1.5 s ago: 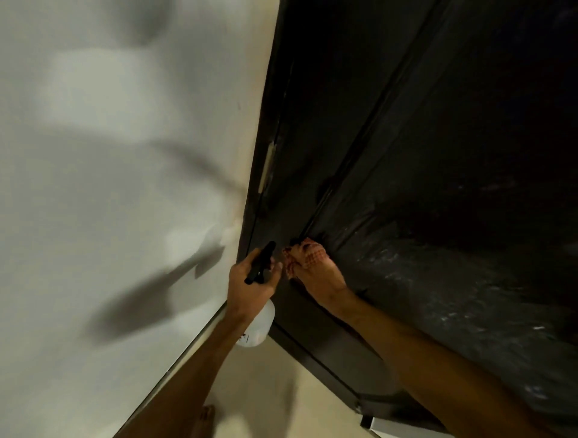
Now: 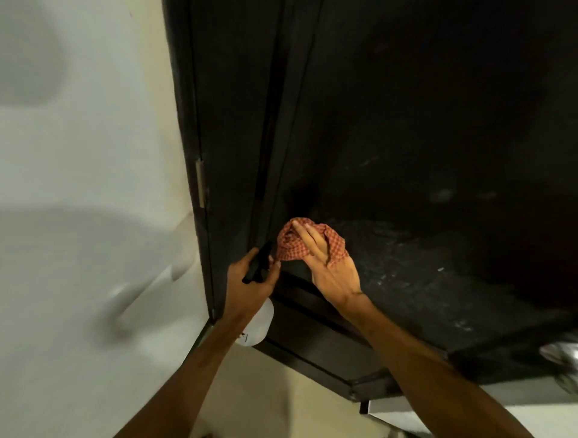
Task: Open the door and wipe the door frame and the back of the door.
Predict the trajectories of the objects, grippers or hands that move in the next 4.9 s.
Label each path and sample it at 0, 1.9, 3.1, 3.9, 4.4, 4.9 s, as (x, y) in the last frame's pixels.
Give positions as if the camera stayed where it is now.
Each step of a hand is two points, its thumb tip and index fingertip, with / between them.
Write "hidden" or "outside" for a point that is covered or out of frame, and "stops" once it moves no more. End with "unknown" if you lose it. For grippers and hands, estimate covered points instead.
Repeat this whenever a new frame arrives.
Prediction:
white spray bottle with black trigger: (256, 311) (225, 312) (259, 303) (366, 318) (421, 342) (314, 292)
red checkered cloth: (311, 240) (295, 265) (311, 225) (530, 287) (547, 305) (392, 196)
left hand: (278, 264)/(274, 256) (258, 274)/(249, 256) (277, 253)/(271, 239) (393, 272)/(394, 271) (446, 292)/(456, 295) (337, 237)/(335, 231)
right hand: (319, 253)/(296, 230) (308, 250)/(296, 243) (306, 253)/(287, 220) (486, 283)/(497, 273) (514, 291)/(515, 282) (352, 216)/(353, 214)

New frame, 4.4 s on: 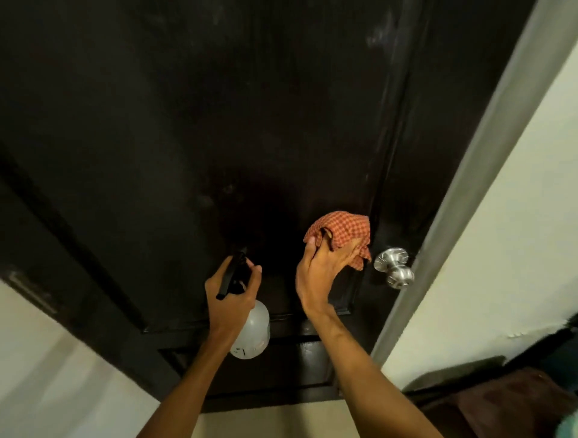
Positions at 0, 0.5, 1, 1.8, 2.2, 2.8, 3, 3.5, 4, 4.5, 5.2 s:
white spray bottle with black trigger: (248, 319) (136, 334) (197, 332) (313, 306) (309, 276) (298, 198) (286, 186) (282, 119) (124, 167) outside outside
red checkered cloth: (341, 235) (189, 217) (311, 209) (428, 224) (399, 171) (426, 49) outside outside (195, 15) outside outside
left hand: (256, 268)/(255, 268) (140, 276)/(129, 273) (208, 276)/(203, 276) (327, 257)/(328, 256) (329, 221)/(324, 221) (344, 108)/(327, 112) (333, 84)/(320, 95) outside (132, 29)/(120, 39) outside outside
right hand: (315, 238)/(321, 230) (164, 249)/(168, 247) (286, 224)/(287, 217) (405, 215)/(424, 213) (358, 182)/(384, 160) (369, 78)/(390, 41) (377, 7)/outside outside (169, 80)/(135, 21) (5, 97)/outside outside

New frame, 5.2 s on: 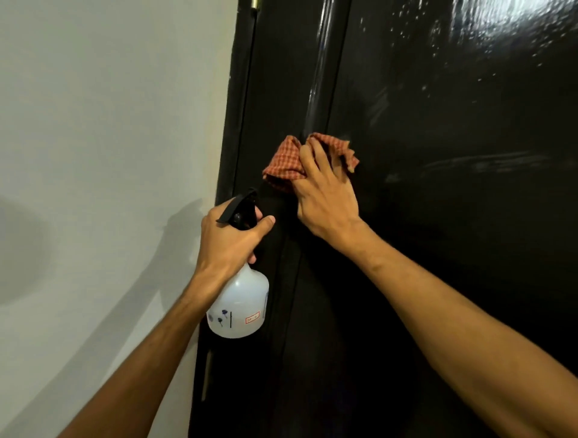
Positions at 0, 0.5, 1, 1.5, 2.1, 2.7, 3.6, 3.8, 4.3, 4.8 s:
white spray bottle with black trigger: (238, 284) (336, 236) (501, 238) (416, 205) (452, 221) outside outside outside outside outside
red checkered cloth: (308, 159) (436, 120) outside (539, 84) outside outside outside outside outside outside
left hand: (269, 214)/(258, 216) (381, 161)/(370, 166) outside/(564, 167) (479, 127)/(461, 136) (527, 146)/(506, 156) outside outside outside outside outside
right hand: (304, 194)/(299, 176) (409, 148)/(411, 153) outside (479, 120)/(482, 129) (543, 175)/(532, 164) outside outside outside outside outside

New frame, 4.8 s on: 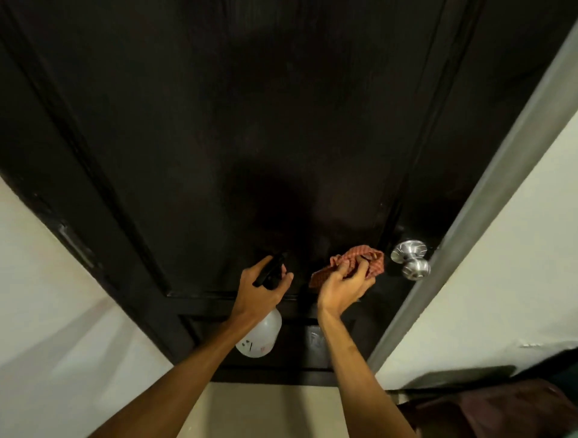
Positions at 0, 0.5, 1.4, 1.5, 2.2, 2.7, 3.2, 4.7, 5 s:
white spray bottle with black trigger: (261, 323) (262, 334) (326, 344) (331, 343) (351, 344) (359, 348) (358, 351) (193, 359) (159, 367)
red checkered cloth: (352, 264) (336, 292) (389, 286) (388, 299) (401, 288) (431, 270) (407, 293) (263, 281) (221, 275)
left hand: (289, 275)/(287, 274) (290, 287)/(287, 285) (354, 299)/(351, 301) (362, 301)/(358, 302) (382, 304)/(379, 304) (393, 306)/(389, 308) (389, 307)/(385, 307) (212, 301)/(206, 299) (174, 314)/(167, 305)
right hand: (346, 264)/(357, 258) (340, 300)/(346, 281) (388, 289)/(409, 280) (378, 305)/(403, 297) (395, 299)/(407, 277) (419, 286)/(427, 266) (406, 303)/(416, 283) (262, 300)/(254, 285) (217, 291)/(211, 280)

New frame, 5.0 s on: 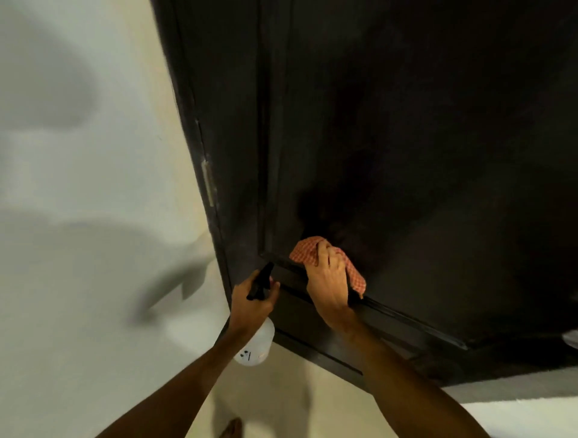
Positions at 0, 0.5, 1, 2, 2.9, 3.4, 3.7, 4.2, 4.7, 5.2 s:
white spray bottle with black trigger: (256, 333) (213, 318) (198, 311) (202, 285) (236, 309) (303, 337) (339, 349) (341, 352) (305, 342) (357, 360)
red checkered cloth: (327, 260) (277, 265) (227, 228) (222, 171) (300, 280) (367, 312) (429, 334) (414, 328) (367, 297) (429, 327)
left hand: (277, 285)/(275, 275) (230, 275)/(226, 263) (214, 270)/(210, 262) (212, 239)/(207, 232) (258, 268)/(255, 254) (329, 300)/(331, 296) (366, 312)/(371, 310) (369, 314)/(373, 310) (333, 305)/(336, 298) (391, 322)/(394, 321)
right hand: (319, 275)/(315, 261) (268, 288)/(266, 267) (233, 247)/(213, 221) (220, 192)/(215, 165) (298, 309)/(290, 280) (370, 331)/(380, 307) (427, 347)/(440, 333) (412, 328)/(425, 329) (395, 304)/(387, 292) (459, 335)/(451, 326)

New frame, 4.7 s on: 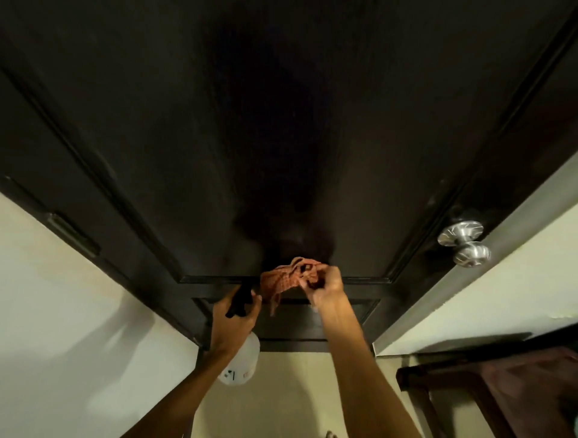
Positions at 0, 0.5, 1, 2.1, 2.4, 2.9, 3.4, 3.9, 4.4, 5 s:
white spray bottle with black trigger: (239, 350) (290, 344) (338, 348) (420, 329) (418, 326) (412, 330) (413, 328) (408, 330) (408, 335) (401, 333)
red checkered cloth: (291, 278) (348, 282) (371, 290) (493, 249) (492, 238) (508, 256) (461, 265) (503, 250) (474, 265) (505, 280)
left hand: (257, 301)/(256, 294) (311, 294)/(312, 292) (356, 298)/(356, 294) (472, 274)/(454, 272) (461, 269)/(448, 270) (455, 274)/(449, 279) (456, 273)/(438, 264) (439, 277)/(438, 274) (439, 280)/(438, 281) (449, 277)/(436, 280)
right hand: (318, 273)/(307, 266) (374, 277)/(363, 273) (387, 284)/(378, 273) (501, 248)/(500, 231) (488, 248)/(477, 231) (503, 260)/(503, 239) (480, 254)/(462, 243) (449, 261)/(454, 241) (459, 286)/(461, 273) (507, 280)/(512, 266)

